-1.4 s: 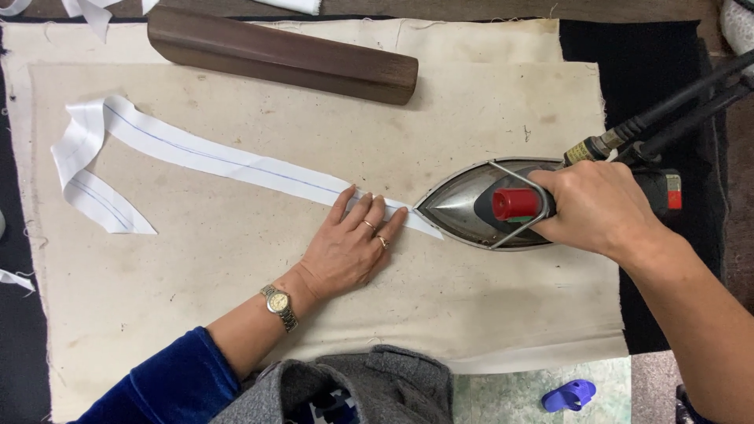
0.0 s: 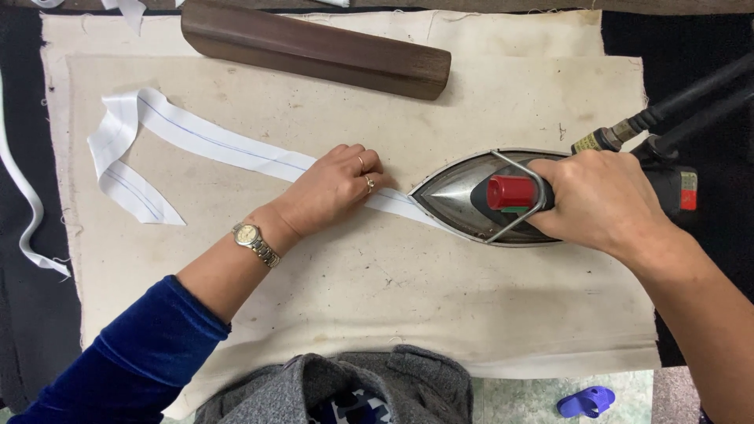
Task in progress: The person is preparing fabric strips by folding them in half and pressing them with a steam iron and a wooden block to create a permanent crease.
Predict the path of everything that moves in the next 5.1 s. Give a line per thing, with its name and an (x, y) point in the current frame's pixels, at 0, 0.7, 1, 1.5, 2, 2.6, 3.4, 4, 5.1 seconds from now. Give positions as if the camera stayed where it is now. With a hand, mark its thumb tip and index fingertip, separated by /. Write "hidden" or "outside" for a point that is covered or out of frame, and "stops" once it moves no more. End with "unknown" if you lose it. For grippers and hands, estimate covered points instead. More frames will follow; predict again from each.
steam iron with red knob: (544, 196) (541, 193) (533, 191) (527, 189) (516, 186) (514, 185) (500, 180) (492, 177) (472, 172)
white fabric strip with blue line: (236, 150) (234, 149) (233, 148) (227, 148) (225, 148) (220, 146) (212, 144) (210, 143) (202, 140)
left hand: (373, 178)/(392, 180) (375, 192)/(381, 191) (375, 193)/(385, 190) (366, 190)/(377, 184) (362, 188)/(376, 183) (349, 183)/(361, 179) (330, 179)/(343, 174) (328, 177)/(342, 171) (314, 175)/(324, 169)
right hand: (540, 205)/(555, 204) (532, 202)/(549, 201) (517, 201)/(538, 195) (517, 198)/(535, 196) (508, 196)/(524, 191) (505, 194)/(518, 186) (492, 188)/(502, 182) (490, 186)/(495, 181) (469, 179)/(473, 178)

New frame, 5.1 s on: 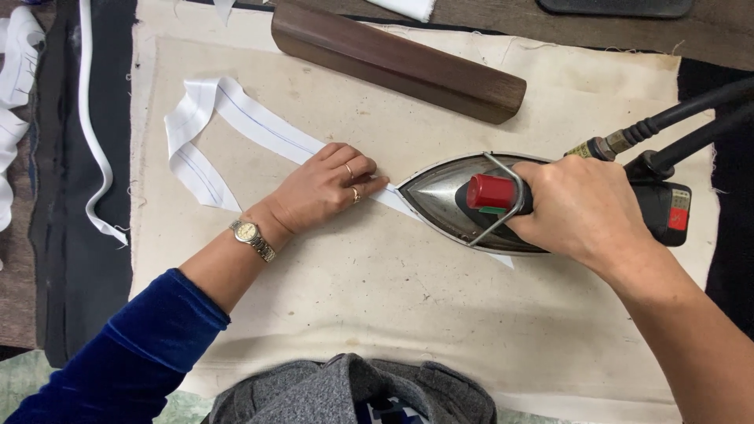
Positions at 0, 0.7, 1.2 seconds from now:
steam iron with red knob: (534, 203) (522, 196) (511, 191)
left hand: (373, 182)/(385, 178) (354, 173)/(369, 167) (354, 173)/(369, 167)
right hand: (529, 209)/(533, 209) (507, 203)/(517, 200) (495, 196)/(502, 198)

